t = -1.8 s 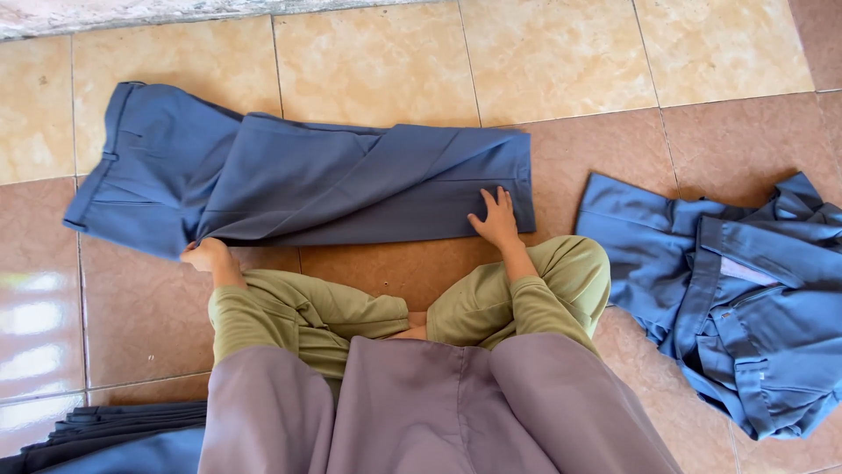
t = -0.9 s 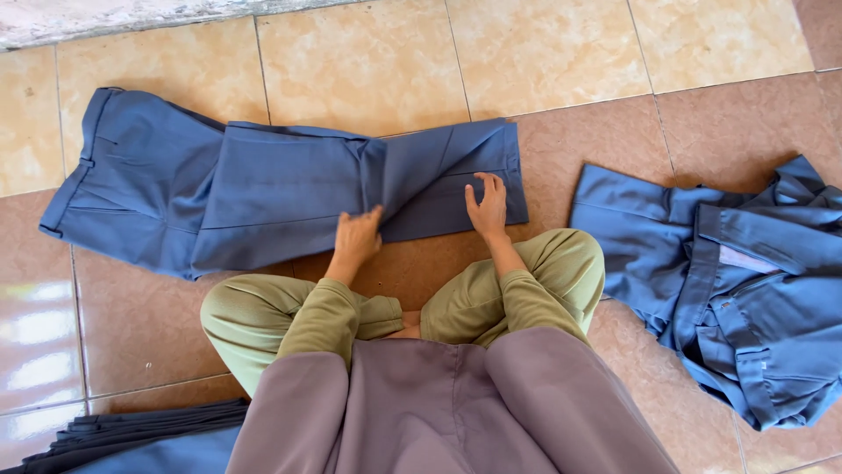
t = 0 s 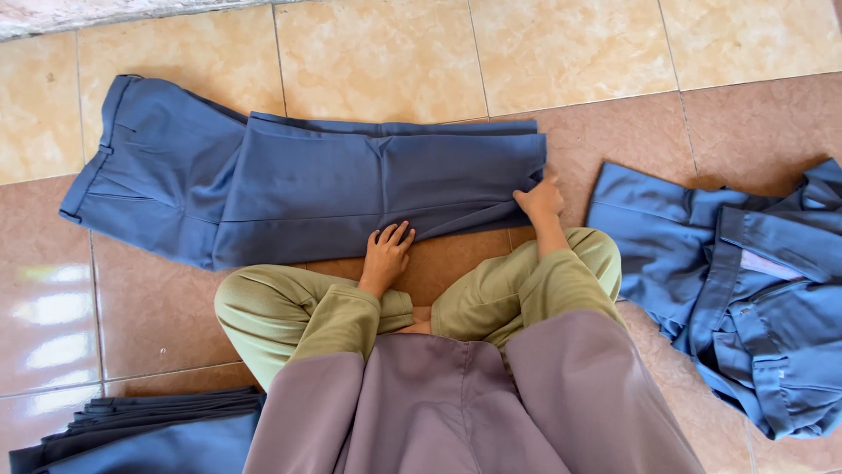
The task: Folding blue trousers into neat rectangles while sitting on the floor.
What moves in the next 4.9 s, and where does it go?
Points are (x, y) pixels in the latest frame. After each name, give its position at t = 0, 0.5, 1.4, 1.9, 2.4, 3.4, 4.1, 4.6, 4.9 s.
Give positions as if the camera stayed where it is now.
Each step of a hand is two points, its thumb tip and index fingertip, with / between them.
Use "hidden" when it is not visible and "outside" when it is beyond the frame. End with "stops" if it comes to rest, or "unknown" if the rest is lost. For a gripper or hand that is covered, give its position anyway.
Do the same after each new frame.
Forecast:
blue trousers: (303, 184) (303, 183) (299, 179) (303, 180) (300, 183) (326, 172) (312, 174) (298, 174) (289, 174)
left hand: (402, 251)/(414, 231) (415, 251)/(413, 227) (377, 226)/(358, 199) (378, 221)/(357, 199) (378, 224)/(360, 202) (397, 236)/(379, 207) (453, 196)/(444, 198) (381, 203)/(380, 196) (350, 203)/(347, 198)
right hand: (517, 192)/(558, 171) (519, 195)/(551, 188) (523, 193)/(540, 184) (536, 164)/(547, 154) (520, 190)/(530, 186) (547, 163)/(567, 144) (446, 219)/(454, 203) (487, 192)/(504, 188) (473, 196)/(486, 190)

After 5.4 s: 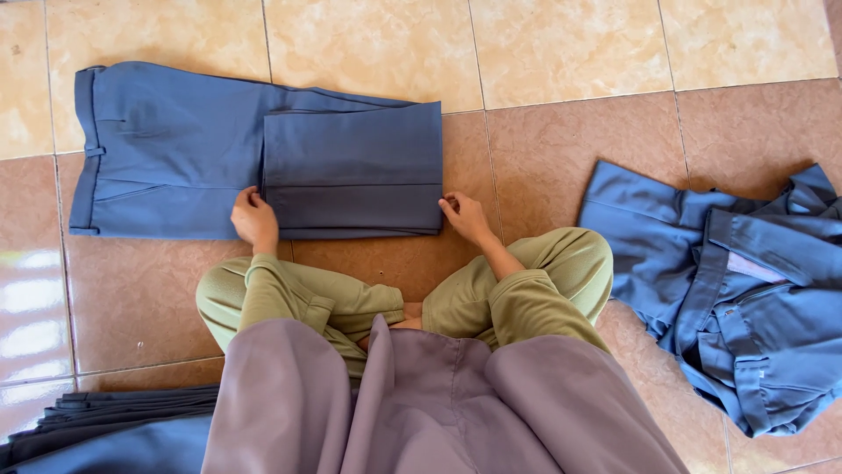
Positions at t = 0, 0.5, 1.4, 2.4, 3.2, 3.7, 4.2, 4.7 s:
blue trousers: (258, 157) (285, 161) (362, 176) (341, 173) (330, 170) (418, 100) (427, 150) (424, 155)
left hand: (255, 196)/(256, 190) (309, 206)/(295, 191) (407, 196)/(402, 193) (298, 198)/(289, 196) (263, 203)/(244, 204) (317, 208)/(320, 205) (318, 200)/(315, 199) (361, 230)/(347, 226)
right hand: (440, 200)/(446, 198) (466, 184)/(468, 175) (411, 235)/(410, 211) (448, 204)/(457, 197) (403, 188)/(425, 179) (452, 69)/(446, 9) (446, 232)/(433, 224) (445, 243)/(437, 233)

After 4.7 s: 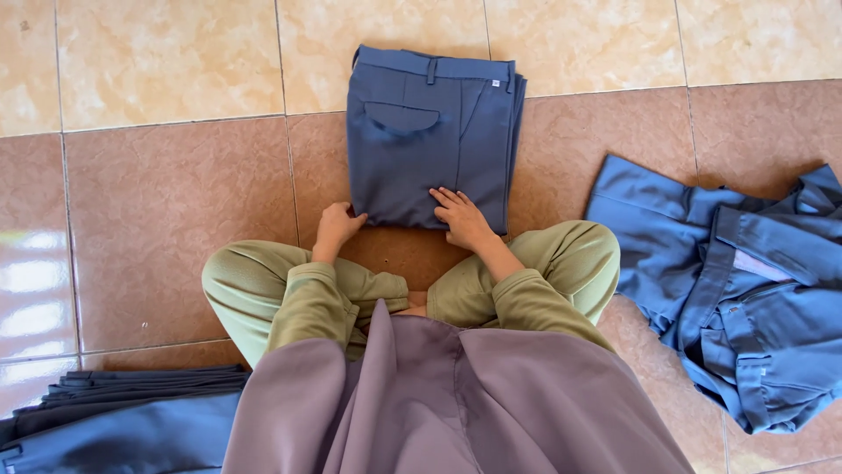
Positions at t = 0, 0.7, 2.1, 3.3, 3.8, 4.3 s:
blue trousers: (433, 141) (405, 171) (366, 170) outside outside outside
left hand: (367, 216)/(352, 211) (345, 186)/(325, 187) (303, 195)/(306, 191) outside outside outside
right hand: (452, 231)/(444, 221) (473, 183)/(489, 168) (447, 150)/(456, 131) (148, 456)/(149, 426) outside outside

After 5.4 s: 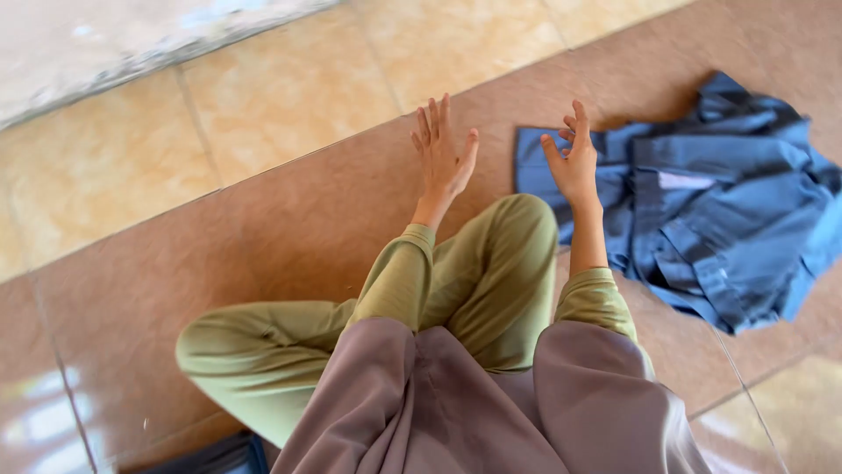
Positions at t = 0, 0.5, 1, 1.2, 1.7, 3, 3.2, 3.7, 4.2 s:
blue trousers: (724, 217) (724, 217) (701, 213) (703, 204) (661, 195) (326, 170) (332, 166) (336, 167) (347, 179)
left hand: (476, 134)/(446, 96) (610, 166)/(599, 123) (610, 197)/(600, 182) (601, 184)/(569, 179) (550, 210)/(554, 203) (268, 240)/(242, 255) (294, 232)/(267, 248) (255, 254)/(251, 249) (259, 268)/(268, 263)
right hand: (544, 138)/(576, 101) (629, 185)/(671, 167) (612, 230)/(620, 228) (606, 227)/(602, 223) (698, 241)/(696, 241) (379, 147)/(405, 116) (363, 267)/(378, 207) (379, 251)/(372, 226) (410, 243)/(421, 205)

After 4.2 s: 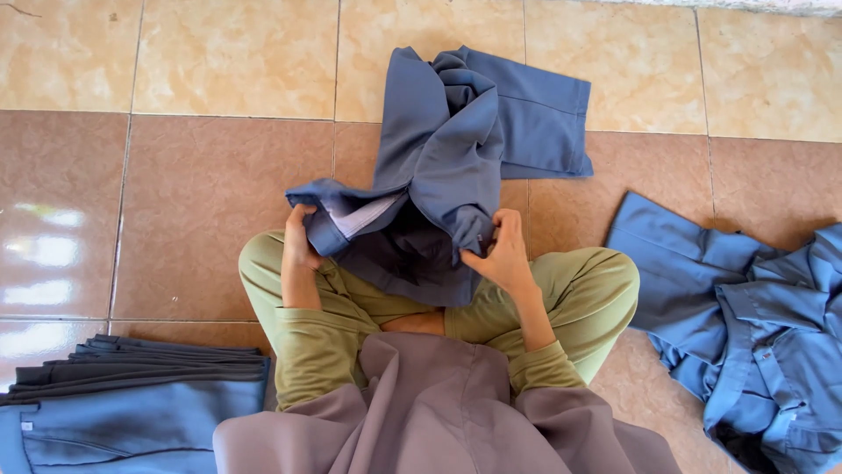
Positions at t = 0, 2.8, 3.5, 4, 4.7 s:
blue trousers: (441, 165) outside (416, 127) (340, 123) (336, 127)
left hand: (313, 204)/(320, 202) (3, 31)/(13, 37) (394, 202)/(389, 174) (265, 181)/(263, 172) (343, 201)/(340, 162)
right hand: (464, 251)/(493, 222) (764, 47)/(769, 27) (527, 188)/(530, 181) (539, 188)/(546, 184) (543, 194)/(552, 193)

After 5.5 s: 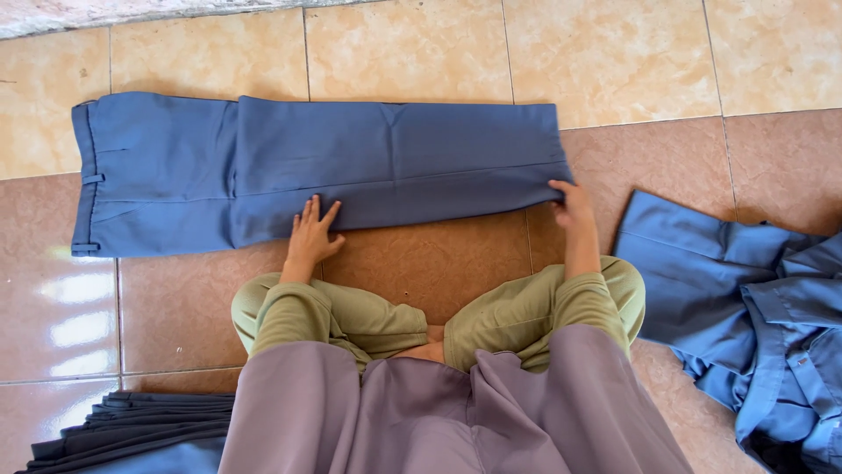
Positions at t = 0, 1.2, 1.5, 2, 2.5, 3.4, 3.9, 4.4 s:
blue trousers: (322, 169) (322, 175) (319, 175) (359, 178) (345, 176) (336, 179) (445, 183) (406, 186)
left hand: (339, 238)/(337, 201) (449, 200)/(443, 195) (426, 202)/(417, 199) (481, 211)/(473, 206) (399, 206)/(393, 201) (346, 222)/(337, 214) (465, 240)/(459, 218) (494, 197)/(488, 195)
right hand: (550, 180)/(566, 172) (468, 213)/(479, 198) (497, 197)/(515, 191) (554, 195)/(563, 190) (522, 188)/(530, 191) (492, 193)/(497, 183) (614, 190)/(604, 176) (499, 207)/(505, 183)

